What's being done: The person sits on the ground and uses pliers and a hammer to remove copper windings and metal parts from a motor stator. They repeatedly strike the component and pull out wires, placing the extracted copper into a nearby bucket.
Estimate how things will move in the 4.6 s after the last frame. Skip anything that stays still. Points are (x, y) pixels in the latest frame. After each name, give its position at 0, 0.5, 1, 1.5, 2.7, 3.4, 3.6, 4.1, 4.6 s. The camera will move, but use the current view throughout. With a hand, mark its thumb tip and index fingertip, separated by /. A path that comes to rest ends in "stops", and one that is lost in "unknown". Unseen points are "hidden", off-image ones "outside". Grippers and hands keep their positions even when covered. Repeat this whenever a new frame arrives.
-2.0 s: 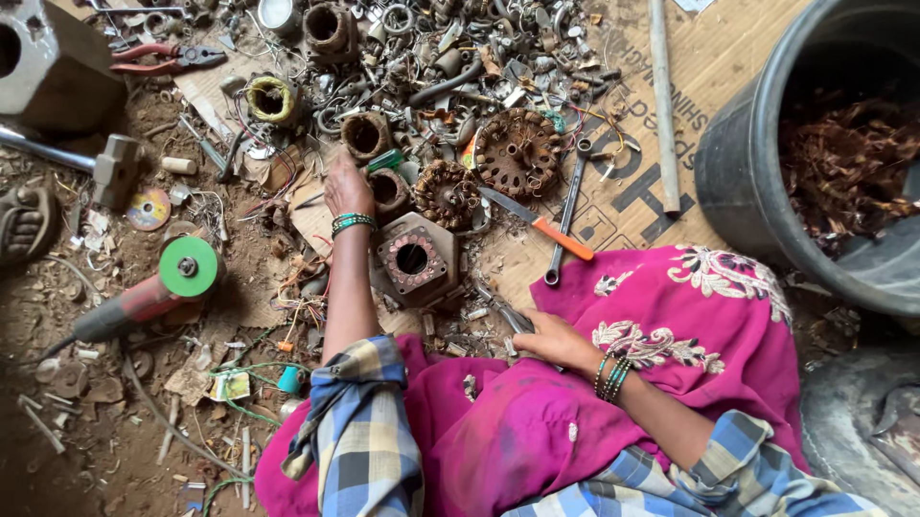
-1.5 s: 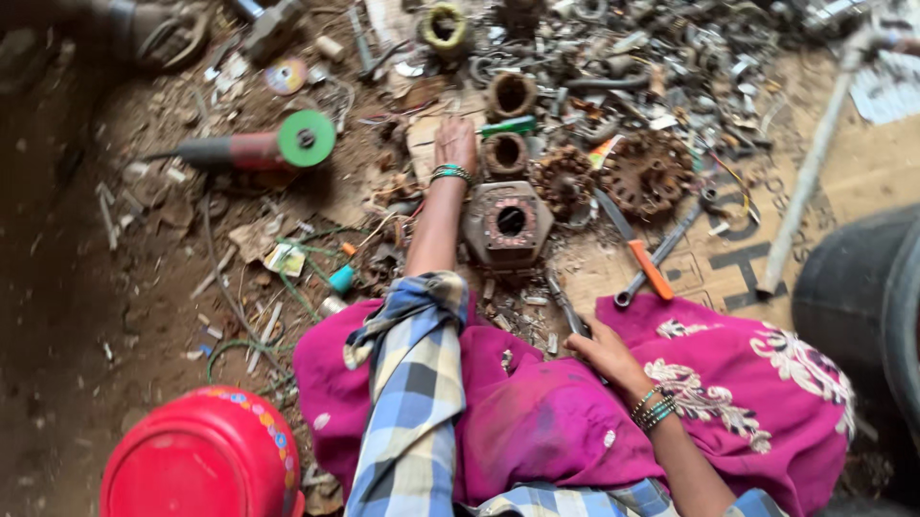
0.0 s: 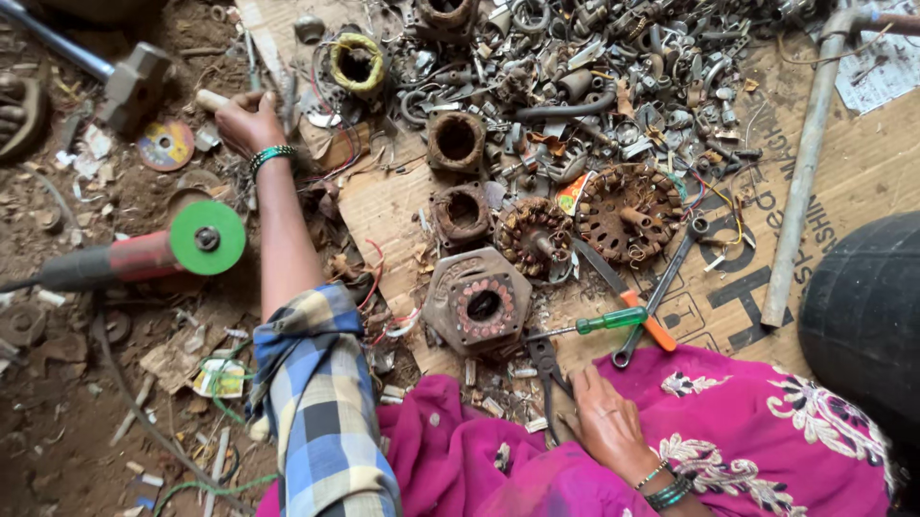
dark metal pliers: (548, 371) (548, 371) (541, 357) (557, 362) (576, 369) (598, 340) (593, 351) (610, 370) (566, 371)
steel chisel punch: (254, 72) (380, 347) (535, 456) (520, 453) (498, 447) (531, 408) (538, 420) (540, 412) (532, 422)
left hand: (266, 92)/(257, 90) (350, 206)/(345, 193) (517, 324)/(510, 305) (510, 322)/(501, 302) (498, 317)/(487, 300) (522, 316)/(519, 298) (523, 318)/(521, 299) (532, 323)/(531, 304) (532, 326)/(530, 306)
right hand: (565, 409)/(578, 380) (543, 406)/(570, 367) (542, 393)/(568, 352) (564, 375)/(584, 354) (577, 382)/(565, 381) (592, 398)/(615, 353) (588, 408)/(613, 361) (600, 432)/(632, 388) (584, 419)/(614, 368)

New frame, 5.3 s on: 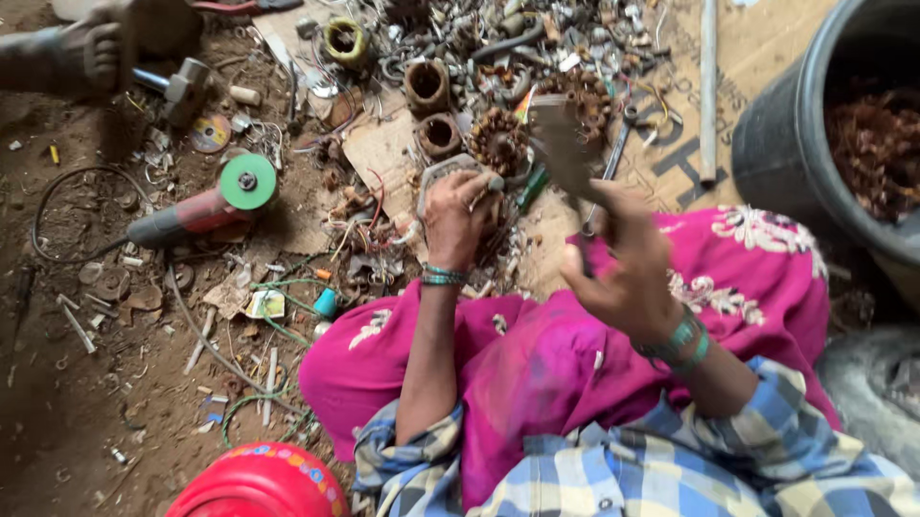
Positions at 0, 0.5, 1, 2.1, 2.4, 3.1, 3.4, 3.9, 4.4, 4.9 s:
dark metal pliers: (574, 175) (556, 180) (569, 187) (606, 179) (783, 228) (700, 164) (724, 163) (734, 178) (747, 202) (782, 235)
left hand: (498, 199)/(493, 182) (489, 190)/(487, 169) (489, 184)/(482, 161) (492, 188)/(487, 168) stops
right hand: (578, 258)/(605, 203) (559, 259)/(578, 198) (569, 260)/(588, 198) (587, 267)/(629, 195) (638, 276)/(708, 220) (614, 237)/(673, 181) (632, 246)/(705, 186) (630, 257)/(703, 197) (598, 253)/(638, 203) (596, 239)/(632, 231)

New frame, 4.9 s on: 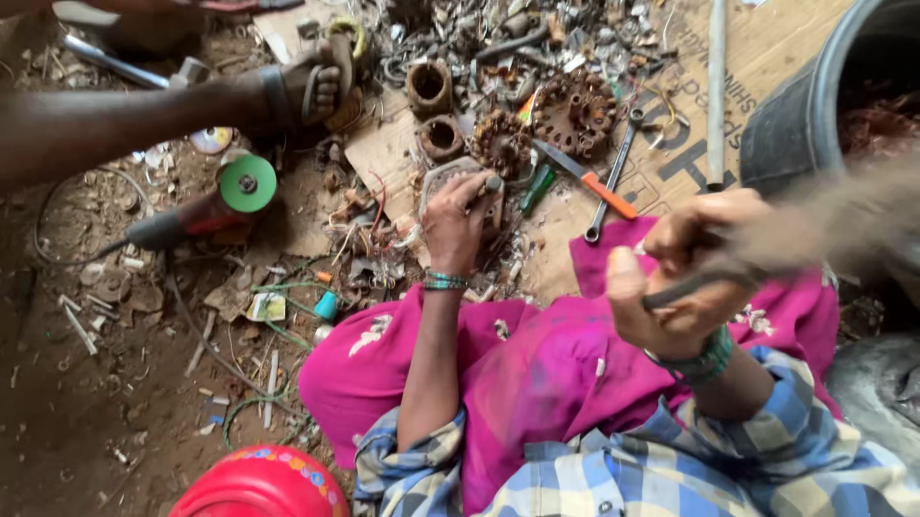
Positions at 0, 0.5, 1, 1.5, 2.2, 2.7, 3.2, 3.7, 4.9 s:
dark metal pliers: (783, 241) (577, 159) (571, 163) (569, 171) (511, 210) (514, 200) (513, 198) (565, 175) (573, 169)
steel chisel punch: (487, 187) (463, 184) (471, 184) (474, 185) (473, 205) (472, 198) (472, 196) (451, 180) (472, 180)
left hand: (495, 194)/(491, 173) (475, 185)/(468, 166) (480, 188)/(473, 166) (481, 190)/(475, 171) (472, 203)/(479, 175) (485, 196)/(478, 175) (485, 202)/(480, 179) (466, 177)/(457, 163) (477, 184)/(472, 165)
right hand: (595, 245)/(632, 237) (570, 238)/(602, 180) (570, 244)/(597, 184) (568, 247)/(595, 184) (533, 256)/(551, 196) (544, 255)/(559, 207) (535, 253)/(558, 216) (561, 250)/(586, 204) (571, 249)/(597, 205)

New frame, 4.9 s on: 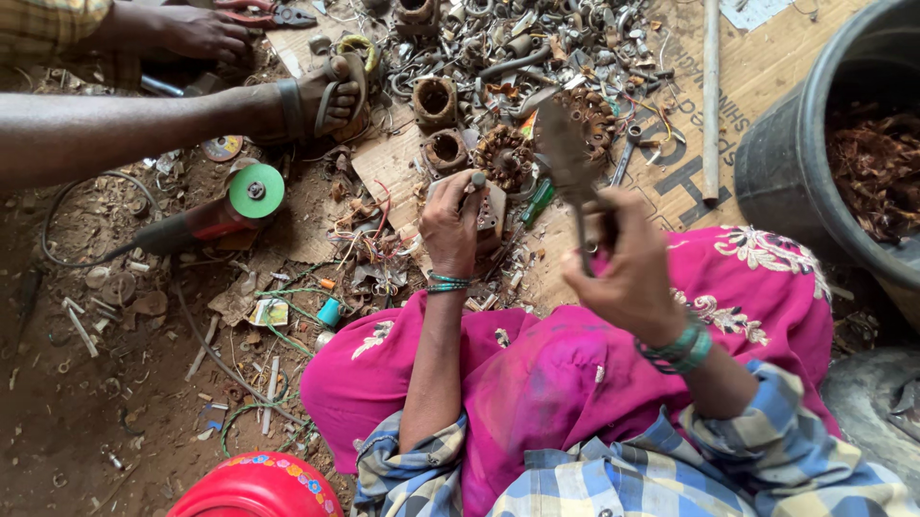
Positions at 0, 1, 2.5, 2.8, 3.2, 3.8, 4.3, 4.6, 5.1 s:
dark metal pliers: (574, 172) (521, 204) (550, 238) (544, 235) (542, 233) (541, 230) (539, 235) stops
steel chisel punch: (474, 184) (473, 198) (476, 206) (466, 207) (464, 205) (438, 198) (447, 214) (458, 213) (463, 214)
left hand: (478, 188)/(474, 169) (474, 193)/(469, 174) (483, 234)/(457, 175) (470, 233)/(447, 181) (487, 229)/(444, 201) (453, 199)/(441, 193) (466, 215)/(457, 205) (481, 213)/(468, 205) (482, 215)/(470, 207)
right hand: (572, 251)/(597, 208) (532, 251)/(551, 208) (554, 281)/(573, 264) (550, 276)/(569, 258) (549, 276)/(566, 257) (548, 278)/(565, 260) stops

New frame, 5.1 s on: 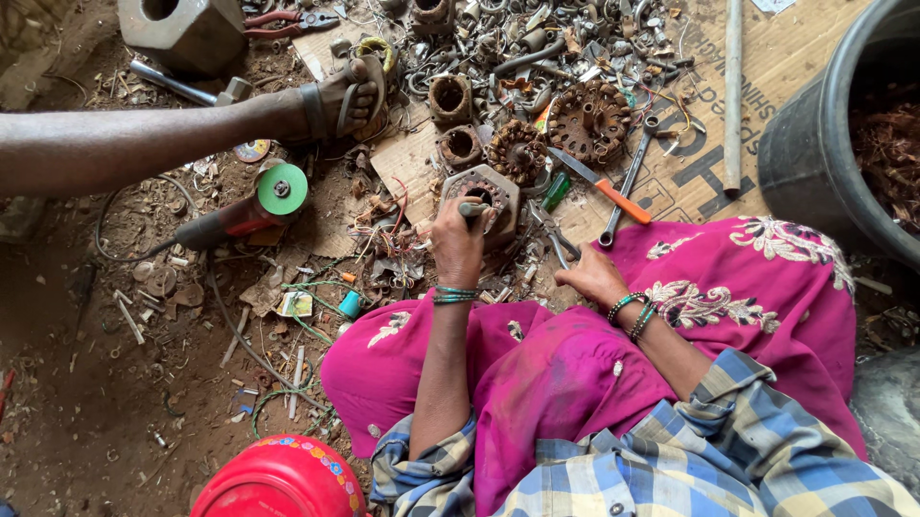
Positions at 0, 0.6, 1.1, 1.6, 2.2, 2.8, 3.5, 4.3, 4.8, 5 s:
dark metal pliers: (552, 233) (700, 280) (704, 254) (584, 166) (562, 205) (564, 231) stops
steel chisel punch: (471, 210) (497, 206) (502, 198) (461, 195) (478, 202) (446, 170) (432, 170) (454, 197) (440, 192) (443, 182)
left hand: (490, 211)/(478, 203) (510, 211)/(497, 200) (515, 209)/(504, 195) (475, 203)/(470, 194) (489, 210)/(482, 198) (472, 183)/(451, 182) (451, 179)/(447, 180) (482, 206)/(458, 214) (459, 197)/(447, 212) (452, 197)/(450, 201)
right hand: (558, 279)/(580, 259) (588, 275)/(621, 245) (576, 256)/(604, 217) (576, 252)/(608, 205) (560, 266)/(583, 241) (574, 278)/(598, 256) stops

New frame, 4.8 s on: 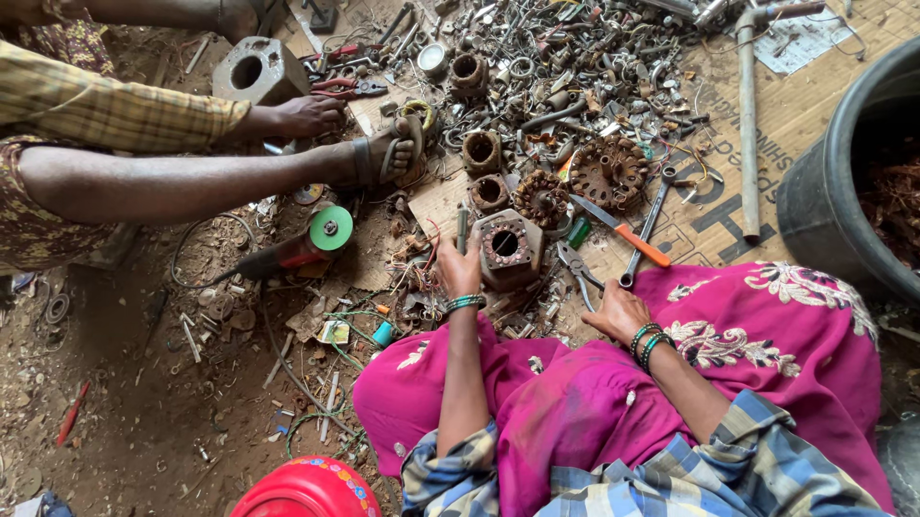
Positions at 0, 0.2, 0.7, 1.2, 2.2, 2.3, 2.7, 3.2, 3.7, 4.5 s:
dark metal pliers: (578, 269) (577, 267) (579, 268) (577, 270) (569, 265) (564, 257) (671, 272) (647, 247) (588, 215) (592, 224)
steel chisel punch: (461, 230) (464, 220) (478, 227) (483, 227) (491, 225) (495, 224) (516, 229) (513, 239) (481, 219) (498, 229)
left hand: (478, 235)/(467, 249) (471, 234)/(470, 237) (499, 231)/(488, 234) (504, 229)/(497, 229) (507, 227)/(499, 220) (510, 227)/(502, 218) (522, 233)/(514, 221) (522, 236)/(514, 219) (495, 225)/(493, 211) (512, 234)/(507, 224)
right hand: (589, 314)/(611, 297) (588, 312)/(611, 294) (590, 313)/(612, 296) (589, 314)/(611, 297) (580, 311)/(601, 291) (575, 308)/(596, 285) (593, 290)/(626, 262) (599, 292)/(634, 252) (579, 292)/(604, 258) (584, 295)/(607, 243)

